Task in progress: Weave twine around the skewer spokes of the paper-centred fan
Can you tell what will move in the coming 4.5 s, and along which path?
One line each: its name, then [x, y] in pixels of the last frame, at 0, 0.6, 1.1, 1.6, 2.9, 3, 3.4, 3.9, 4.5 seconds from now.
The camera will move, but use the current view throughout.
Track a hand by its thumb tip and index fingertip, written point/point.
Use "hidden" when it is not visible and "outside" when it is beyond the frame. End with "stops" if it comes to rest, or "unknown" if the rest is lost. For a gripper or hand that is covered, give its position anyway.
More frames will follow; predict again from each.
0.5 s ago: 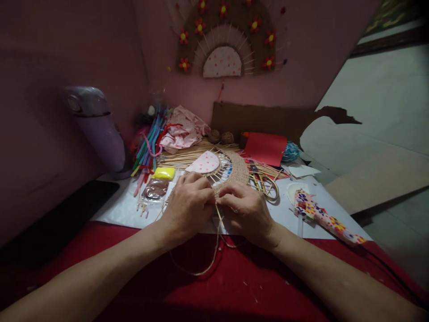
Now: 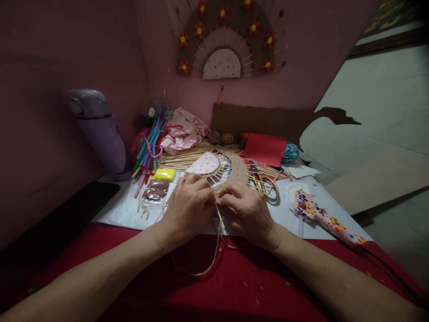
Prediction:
left hand: [212, 202]/[213, 205] [212, 202]/[214, 205] [212, 201]/[215, 204] [212, 199]/[214, 201] [207, 198]/[212, 197] [205, 194]/[211, 194] [207, 195]/[214, 202] [208, 196]/[218, 202] [211, 194]/[216, 200]
right hand: [220, 205]/[218, 205] [220, 207]/[219, 208] [222, 205]/[219, 207] [224, 203]/[220, 206] [231, 203]/[220, 196] [233, 200]/[221, 197] [230, 198]/[220, 203] [228, 198]/[218, 203] [227, 197]/[217, 201]

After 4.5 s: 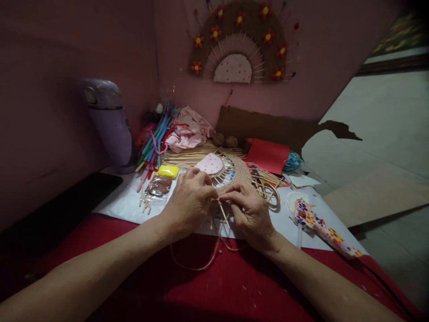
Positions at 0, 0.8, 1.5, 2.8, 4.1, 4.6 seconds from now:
paper-centred skewer fan: [214, 176] [214, 176] [206, 175] [199, 176] [208, 176] [206, 175]
jute twine strand: [216, 250] [225, 245] [184, 223] [162, 243] [188, 214] [189, 217]
left hand: [215, 195]/[220, 201] [236, 235]/[228, 232] [199, 184]/[204, 186] [236, 232]/[230, 238] [191, 164]/[190, 168] [184, 176]/[191, 179]
right hand: [231, 199]/[220, 202] [270, 171]/[255, 177] [230, 194]/[227, 197] [242, 185]/[241, 189] [225, 196]/[223, 198] [222, 196]/[219, 195]

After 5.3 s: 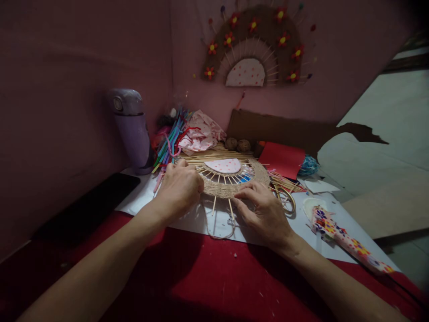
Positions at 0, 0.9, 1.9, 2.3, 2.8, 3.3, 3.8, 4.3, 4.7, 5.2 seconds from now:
jute twine strand: [206, 218] [207, 219] [211, 232] [212, 233] [212, 234] [211, 233] [209, 229] stops
floral hot glue gun: [345, 239] [345, 239] [345, 239] [345, 239] [345, 239] [345, 239] [345, 239] [347, 234] [358, 230] [369, 230]
small white round dish: [314, 208] [314, 208] [314, 208] [314, 208] [314, 208] [314, 208] [314, 208] [314, 208] [329, 206] [335, 211]
left hand: [196, 186]/[201, 193] [202, 186]/[200, 190] [225, 196]/[227, 199] [230, 196]/[225, 199] [232, 197]/[225, 200] [225, 193]/[222, 197] stops
right hand: [236, 199]/[235, 200] [238, 198]/[237, 201] [238, 198]/[236, 200] [238, 199]/[236, 201] [238, 200]/[234, 202] [251, 190]/[246, 189] [342, 229]/[338, 218] [337, 239]/[341, 226] [358, 242]/[353, 226] [382, 252]/[365, 241]

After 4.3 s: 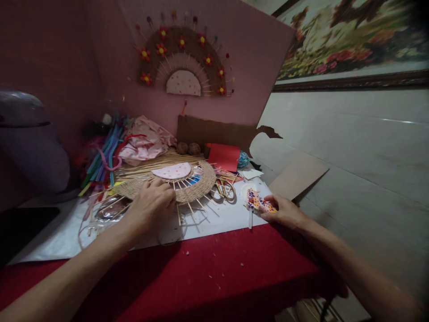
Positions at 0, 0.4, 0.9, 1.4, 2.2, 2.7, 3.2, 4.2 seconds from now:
floral hot glue gun: [265, 207] [269, 203] [271, 200] [274, 197] [266, 203] [272, 194] [259, 194] [198, 201]
small white round dish: [250, 192] [255, 190] [257, 193] [263, 194] [257, 196] [250, 200] stops
right hand: [261, 212]/[264, 202] [270, 210]/[268, 200] [278, 213]/[271, 208] [279, 208]/[273, 205] [274, 213]/[276, 210] [276, 204]/[271, 199] [256, 214]/[263, 221] [195, 212]/[210, 224]

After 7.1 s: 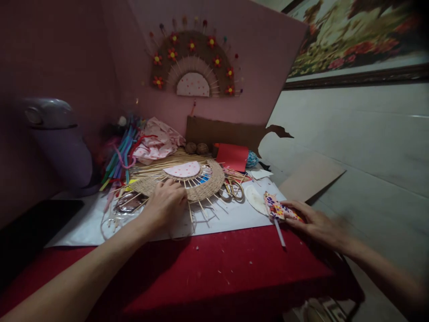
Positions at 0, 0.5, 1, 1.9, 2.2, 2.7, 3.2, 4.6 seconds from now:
small white round dish: [259, 199] [260, 196] [250, 195] stops
right hand: [285, 215]/[278, 205] [280, 213]/[273, 202] [243, 211]/[234, 205] [195, 201]/[193, 199] [196, 200]/[193, 198] [194, 200]/[192, 200] stops

